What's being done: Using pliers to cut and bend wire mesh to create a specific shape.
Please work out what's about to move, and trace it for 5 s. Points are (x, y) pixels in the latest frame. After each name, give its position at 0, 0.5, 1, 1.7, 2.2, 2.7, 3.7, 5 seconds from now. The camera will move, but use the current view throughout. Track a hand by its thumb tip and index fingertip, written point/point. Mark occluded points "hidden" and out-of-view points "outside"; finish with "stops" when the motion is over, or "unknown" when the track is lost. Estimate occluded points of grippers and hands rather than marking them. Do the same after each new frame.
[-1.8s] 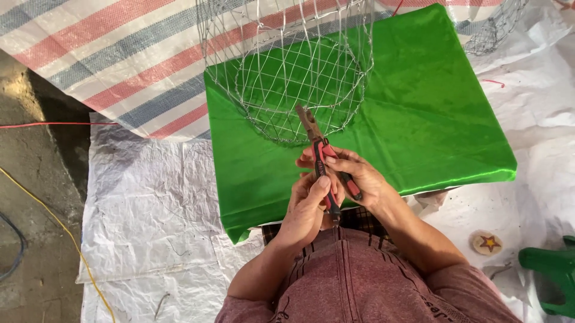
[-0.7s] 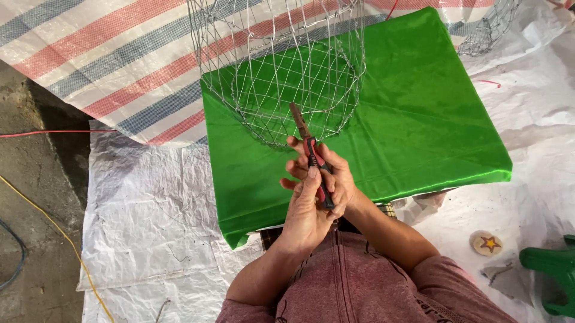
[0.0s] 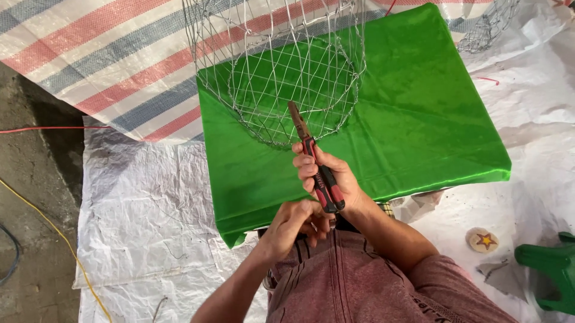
pliers with red and black handles: (311, 151) (312, 152) (313, 150) (311, 150) (313, 147) (320, 144) (333, 137) (333, 144)
left hand: (308, 199)/(331, 219) (321, 197)/(344, 225) (320, 193)/(356, 215) (324, 195)/(345, 211) (326, 185)/(345, 198) (338, 186)/(356, 190) (343, 136)/(358, 135) (354, 153)/(355, 139)
right hand: (319, 147)/(299, 144) (323, 142)/(306, 149) (323, 139)/(307, 151) (321, 137)/(306, 160) (324, 138)/(295, 161) (331, 168)/(329, 128) (344, 172)/(355, 137) (355, 166)/(342, 176)

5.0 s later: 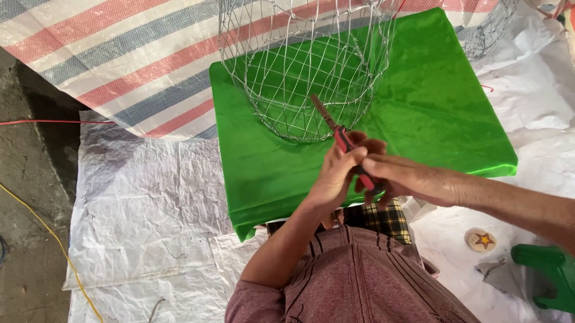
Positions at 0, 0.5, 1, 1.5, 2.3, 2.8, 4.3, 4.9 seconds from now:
pliers with red and black handles: (343, 141) (338, 139) (328, 150) (322, 166) (319, 159) (319, 157) (323, 156) (324, 159)
left hand: (366, 149)/(364, 137) (353, 158)/(354, 156) (347, 175)/(340, 173) (322, 188)/(331, 185) (314, 180)/(324, 178) (286, 121)/(283, 103) (293, 104)/(290, 103) (292, 103)/(289, 102)
right hand: (368, 162)/(351, 173) (358, 165)/(354, 160) (333, 167)/(325, 163) (340, 181)/(339, 186) (307, 179)/(310, 166) (318, 174)/(306, 170) (317, 168)/(311, 175) (326, 172)/(311, 167)

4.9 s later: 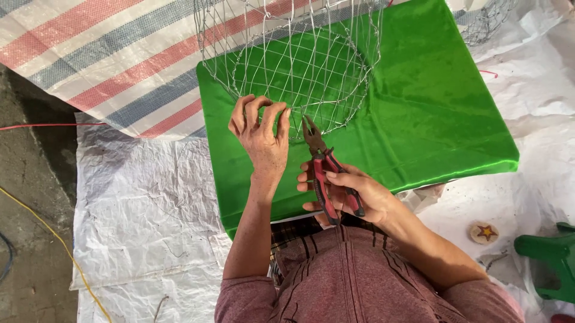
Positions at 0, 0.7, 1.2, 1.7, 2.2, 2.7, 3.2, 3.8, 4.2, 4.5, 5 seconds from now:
pliers with red and black handles: (323, 163) (319, 161) (319, 160) (323, 159) (323, 161) (338, 171) (359, 164) (382, 135) (389, 113) (384, 116) (377, 113)
left hand: (289, 107)/(286, 106) (288, 107)/(286, 107) (289, 108)/(287, 107) (288, 108)/(286, 107) (288, 108)/(286, 108) (289, 108)/(286, 107) (285, 112)/(282, 103) (291, 112)/(264, 93) (304, 105)/(280, 97) (302, 105)/(275, 105) (300, 107)/(273, 107)
right hand: (326, 176)/(310, 172) (318, 175)/(307, 170) (324, 168)/(312, 169) (328, 170)/(318, 172) (325, 168)/(310, 174) (336, 183)/(321, 167) (357, 179)/(347, 166) (379, 161)/(384, 144) (398, 138)/(395, 116) (395, 134)/(389, 109) (388, 122)/(380, 100)

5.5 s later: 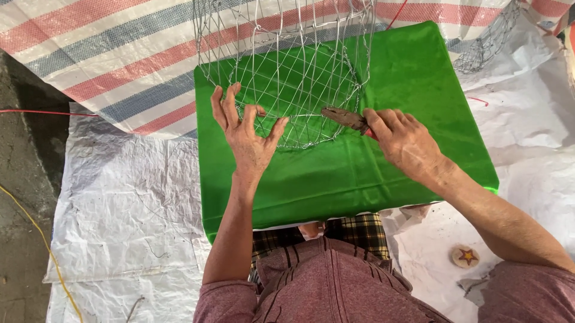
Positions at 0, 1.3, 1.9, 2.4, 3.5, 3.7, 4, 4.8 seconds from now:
pliers with red and black handles: (364, 125) (333, 153) (329, 145) (350, 127) (358, 78) stops
left hand: (289, 116)/(263, 115) (289, 115)/(262, 112) (292, 117)/(266, 115) (289, 116)/(265, 114) (309, 79)/(253, 42) (306, 81)/(257, 53) (302, 85)/(295, 89) (303, 90)/(299, 96)
right hand: (372, 126)/(367, 112) (342, 165)/(317, 157) (339, 160)/(312, 149) (350, 150)/(349, 153) (372, 103)/(375, 76) (376, 97)/(375, 74) (376, 102)/(374, 78) (385, 91)/(375, 60)

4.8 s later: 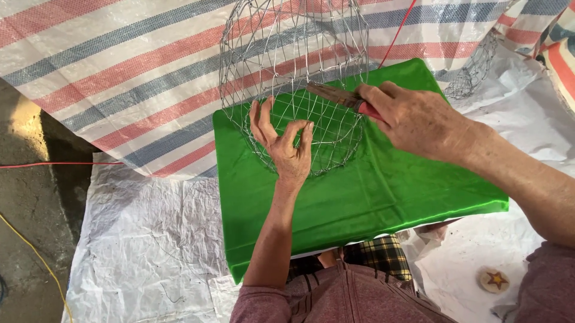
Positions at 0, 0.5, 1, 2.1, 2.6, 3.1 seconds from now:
pliers with red and black handles: (358, 104) (357, 106) (360, 103) (320, 151) stops
left hand: (311, 119)/(307, 125) (311, 120)/(307, 126) (310, 120)/(307, 126) (310, 150)/(297, 121) (265, 103)/(282, 94) (310, 145)/(303, 111)
right hand: (381, 114)/(368, 90) (376, 108)/(367, 91) (388, 109)/(369, 88) (318, 153)/(306, 156) (313, 149)/(306, 157) (312, 151)/(306, 158)

